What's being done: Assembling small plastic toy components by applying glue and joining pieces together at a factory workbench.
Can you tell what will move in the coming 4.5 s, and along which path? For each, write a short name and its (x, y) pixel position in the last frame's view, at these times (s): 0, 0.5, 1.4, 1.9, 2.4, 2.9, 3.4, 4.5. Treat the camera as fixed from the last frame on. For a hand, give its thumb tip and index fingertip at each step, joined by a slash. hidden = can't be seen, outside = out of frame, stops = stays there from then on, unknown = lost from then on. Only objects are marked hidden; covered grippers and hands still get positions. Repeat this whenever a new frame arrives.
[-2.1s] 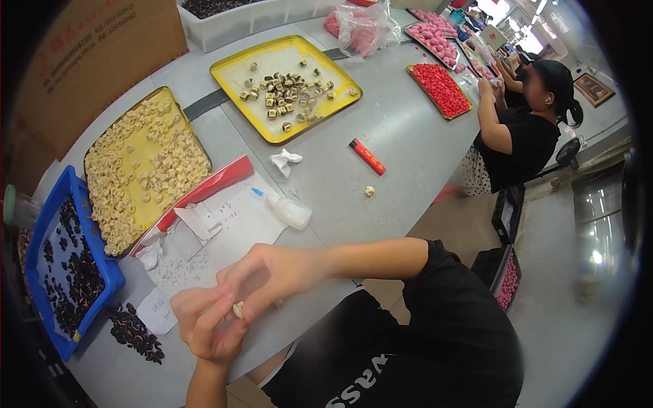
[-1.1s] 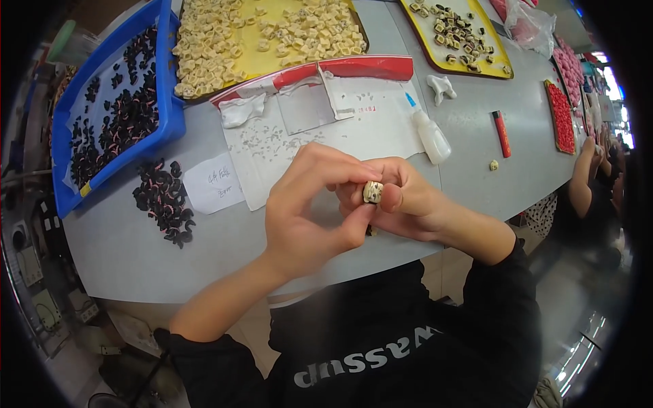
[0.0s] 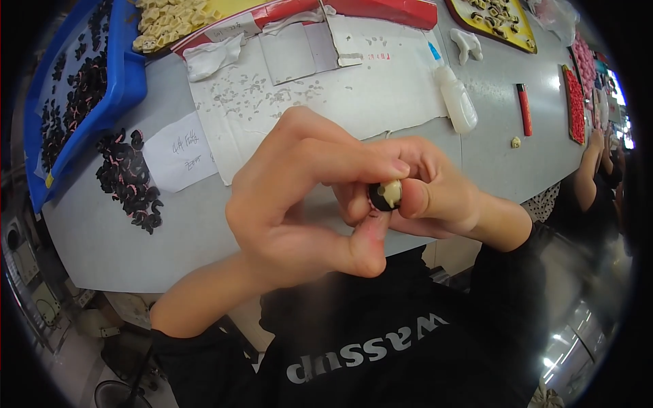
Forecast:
small cream and black toy head: (386, 195) (405, 217) (382, 223) (365, 213) (354, 198) (340, 181) (338, 179) (348, 197)
left hand: (384, 217)/(380, 166) (389, 241)/(403, 192) (362, 246)/(393, 210) (371, 256)/(382, 201) (352, 216)/(340, 168) (348, 204)/(319, 157) (348, 201)/(320, 156) (371, 215)/(327, 172)
right hand: (409, 198)/(355, 205) (407, 241)/(358, 213) (388, 255)/(358, 217) (367, 230)/(349, 209) (372, 228)/(344, 210) (364, 202)/(335, 190) (366, 198)/(332, 202) (373, 216)/(341, 218)

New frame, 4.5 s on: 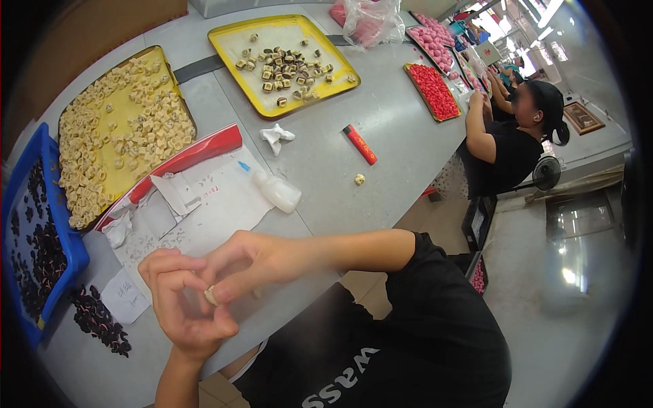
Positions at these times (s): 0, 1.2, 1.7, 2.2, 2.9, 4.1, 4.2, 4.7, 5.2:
small cream and black toy head: (211, 296) (252, 315) (261, 325) (260, 329) (256, 327) (243, 313) (240, 312) (239, 307) (229, 314)
left hand: (236, 301)/(198, 286) (283, 327)/(239, 305) (292, 339)/(249, 316) (270, 323)/(248, 321) (283, 338)/(242, 319) (247, 308)/(233, 307) (243, 307)/(230, 305) (239, 310)/(223, 306) (235, 312)/(219, 307)
right hand: (218, 302)/(213, 309) (268, 329)/(244, 312) (277, 336)/(253, 330) (281, 346)/(253, 332) (275, 338)/(249, 328) (253, 324)/(238, 319) (249, 322)/(233, 317) (245, 319)/(224, 314) (241, 327)/(224, 327)

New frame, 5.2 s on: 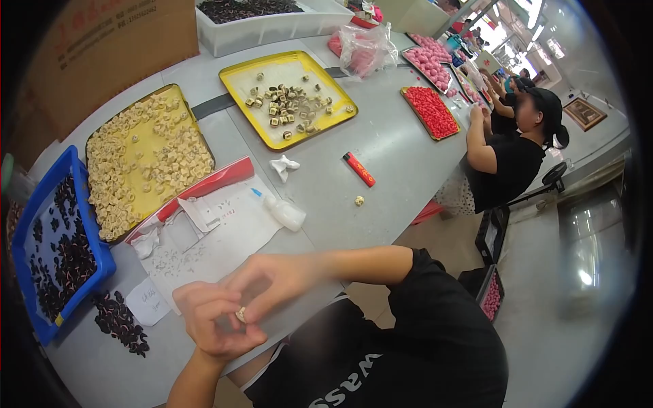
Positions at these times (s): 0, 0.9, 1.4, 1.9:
small cream and black toy head: (241, 315) (228, 307) (236, 293) (265, 295)
left hand: (247, 315)/(233, 309) (233, 310)/(217, 300) (237, 300)/(227, 288) (260, 304)/(261, 287)
right hand: (251, 325)/(236, 326) (232, 267)/(223, 273) (251, 203)/(249, 183) (258, 237)/(247, 183)

